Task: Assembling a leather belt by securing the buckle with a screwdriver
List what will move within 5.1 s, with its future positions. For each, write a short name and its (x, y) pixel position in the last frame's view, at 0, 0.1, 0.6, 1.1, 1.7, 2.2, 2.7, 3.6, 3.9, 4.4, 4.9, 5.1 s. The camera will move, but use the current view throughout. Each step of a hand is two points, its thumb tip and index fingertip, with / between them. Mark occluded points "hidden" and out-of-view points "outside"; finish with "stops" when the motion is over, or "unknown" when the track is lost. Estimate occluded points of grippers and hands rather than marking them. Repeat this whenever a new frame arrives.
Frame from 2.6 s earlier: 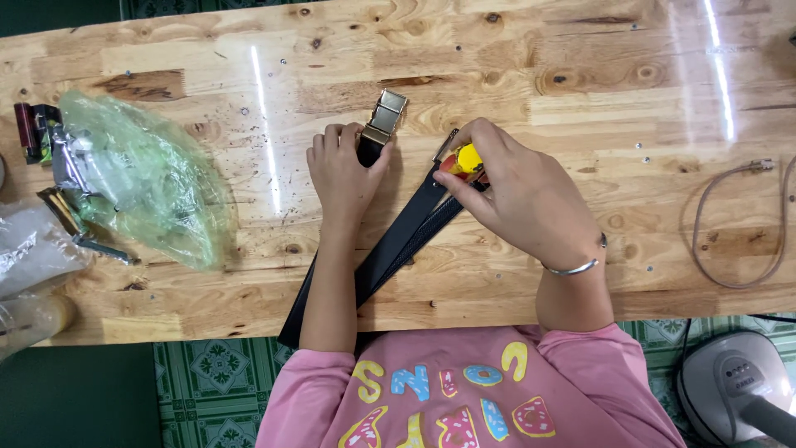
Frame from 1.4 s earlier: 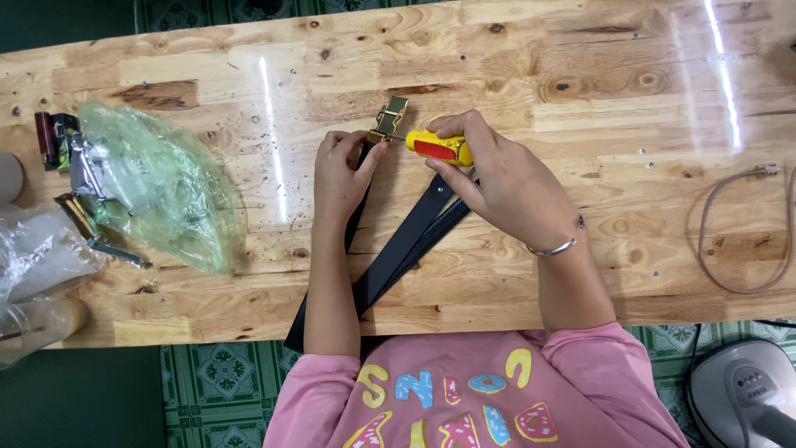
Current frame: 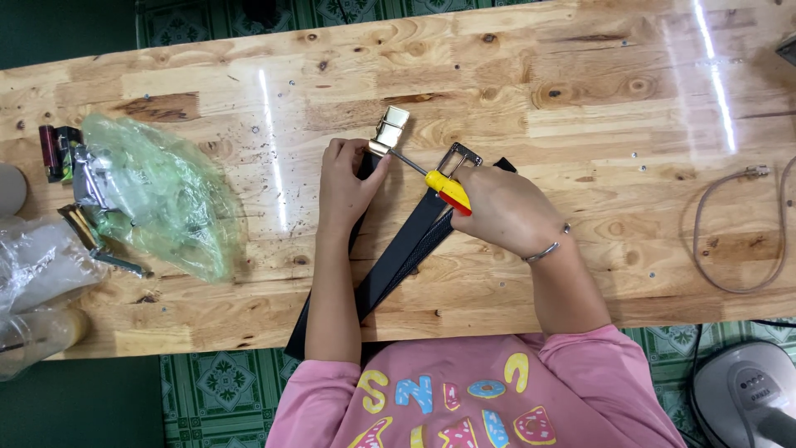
right hand: (451, 213)/(459, 192) (455, 214)/(460, 193) (462, 213)/(465, 193) (463, 213)/(466, 192) (456, 214)/(463, 192) (458, 212)/(463, 190) (457, 212)/(464, 190) (460, 200)/(464, 178) (454, 205)/(459, 182) (461, 198)/(463, 176) stops

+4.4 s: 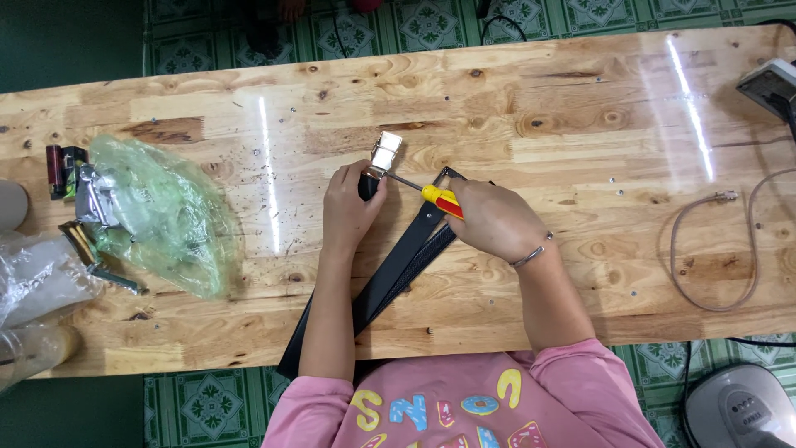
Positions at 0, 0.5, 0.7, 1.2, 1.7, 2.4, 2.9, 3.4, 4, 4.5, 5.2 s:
yellow and red screwdriver: (435, 195) (436, 196) (435, 194) (438, 194) (436, 193) (439, 195) (443, 186) (493, 166) (529, 188) (527, 195) (525, 199)
black belt with gold clamp buckle: (368, 187) (367, 188) (366, 187) (368, 187) (367, 187) (367, 188) (362, 185) (372, 189) (377, 175) (349, 232) (349, 232)
left hand: (383, 179)/(369, 165) (379, 180)/(368, 165) (380, 180)/(368, 164) (381, 181)/(369, 165) (379, 180)/(370, 165) (382, 181)/(363, 158) (381, 183)/(355, 152) (382, 180)/(376, 172) (384, 178)/(377, 165) (430, 200)/(433, 185) (445, 214)/(443, 198)
right hand: (451, 218)/(453, 197) (452, 218)/(453, 195) (452, 217)/(452, 193) (451, 217)/(455, 200) (452, 214)/(454, 197) (446, 218)/(454, 197) (440, 206)/(451, 195) (488, 193)/(494, 173) (536, 206)/(537, 182) (535, 210)/(534, 193) (534, 211)/(535, 195)

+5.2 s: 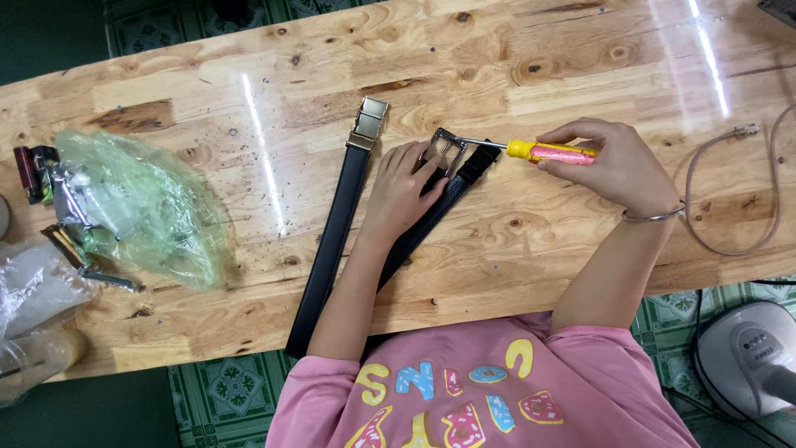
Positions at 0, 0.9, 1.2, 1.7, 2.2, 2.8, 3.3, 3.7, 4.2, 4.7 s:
yellow and red screwdriver: (530, 151) (543, 122) (542, 121) (560, 113) (555, 118) (548, 127) (546, 132) (545, 128) (556, 123) (557, 128)
left hand: (443, 177)/(440, 159) (471, 185)/(456, 170) (471, 186)/(456, 169) (471, 185)/(457, 172) (470, 185)/(456, 175) (469, 185)/(461, 168) stops
right hand: (540, 164)/(540, 145) (550, 104)/(566, 90) (544, 104)/(562, 90) (563, 98)/(584, 84) (562, 104)/(579, 92) (555, 110)/(571, 98) (565, 114)/(575, 101) (557, 112)/(570, 99) (561, 109)/(583, 95) (560, 118)/(581, 103)

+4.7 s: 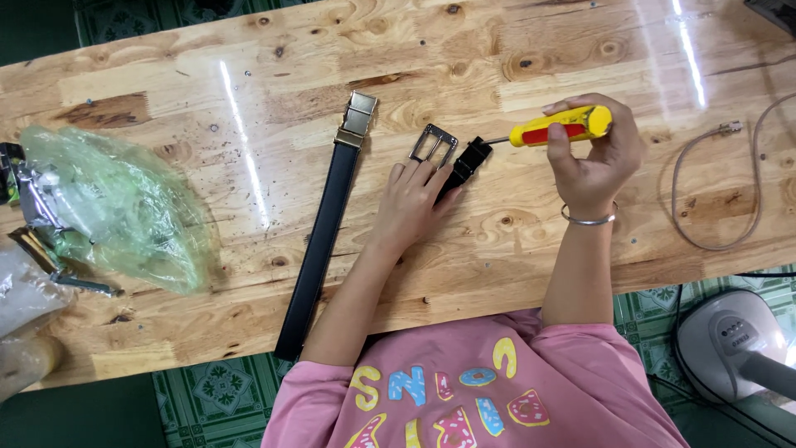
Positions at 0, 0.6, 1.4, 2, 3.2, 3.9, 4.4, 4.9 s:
yellow and red screwdriver: (547, 131) (542, 129) (534, 132) (543, 130) (473, 169) (433, 164) (406, 153) (403, 146)
left hand: (459, 189)/(451, 168) (458, 190)/(452, 167) (458, 189)/(452, 167) (458, 187)/(451, 167) (419, 199)/(392, 191) stops
right hand: (550, 121)/(572, 106) (541, 119)/(565, 106) (536, 121)/(553, 107) (550, 118)/(567, 105) (485, 169)/(500, 146) (405, 168)/(424, 142) (400, 156)/(391, 120) (404, 154)/(382, 132)

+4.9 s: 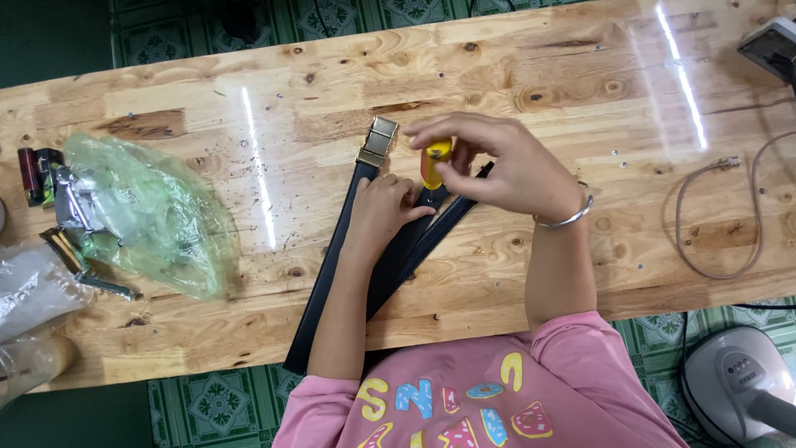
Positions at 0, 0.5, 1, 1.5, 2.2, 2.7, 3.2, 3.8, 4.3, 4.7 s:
yellow and red screwdriver: (434, 162) (435, 158) (452, 166) (458, 177) (459, 172) (457, 178) (464, 179) (441, 173) (445, 185) (443, 183)
left hand: (434, 211)/(410, 203) (423, 206)/(416, 201) (424, 204)/(418, 199) (418, 190)/(419, 191) (338, 144)/(355, 144) (351, 146)/(358, 146) (399, 182)/(398, 165) (442, 197)/(428, 169) stops
right hand: (434, 169)/(416, 149) (450, 158)/(413, 150) (434, 178)/(436, 161) (438, 190)/(429, 166) (456, 185)/(437, 146) (458, 194)/(442, 166) (443, 178)/(448, 164) (459, 184)/(433, 145) (450, 196)/(423, 165) (448, 198)/(422, 153)

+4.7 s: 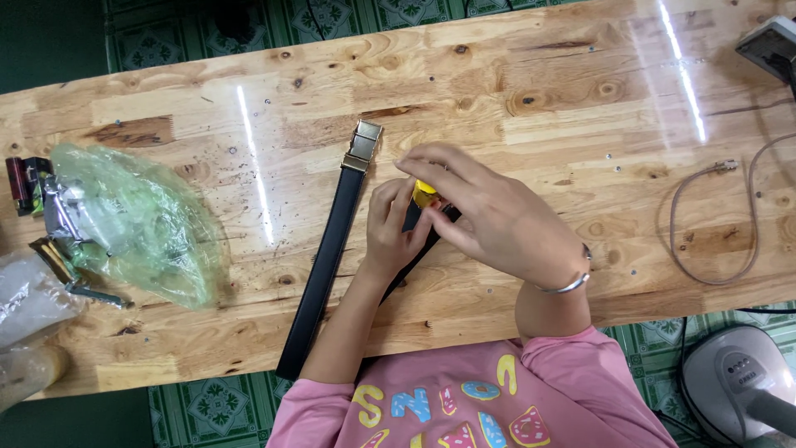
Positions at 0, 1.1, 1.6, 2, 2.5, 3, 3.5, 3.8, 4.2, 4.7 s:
yellow and red screwdriver: (424, 194) (398, 192) (389, 187) (403, 195) (399, 200) (408, 198) (407, 191) (414, 195) (395, 199) (417, 195)
left hand: (431, 209)/(414, 180) (417, 207)/(374, 187) (398, 203)/(368, 189) (420, 205)/(387, 195) (416, 212)/(389, 203) (420, 209)/(398, 203) (427, 207)/(396, 200) (428, 207)/(397, 201) (412, 211)/(389, 203) (428, 213)/(398, 198)
right hand: (426, 213)/(399, 167) (409, 445)/(439, 423) (438, 445)/(466, 418) outside/(470, 419) (446, 412)/(467, 416) (460, 416)/(469, 413) (467, 418)/(468, 413) (443, 420)/(476, 419) (463, 434)/(481, 442) (486, 441)/(487, 434)

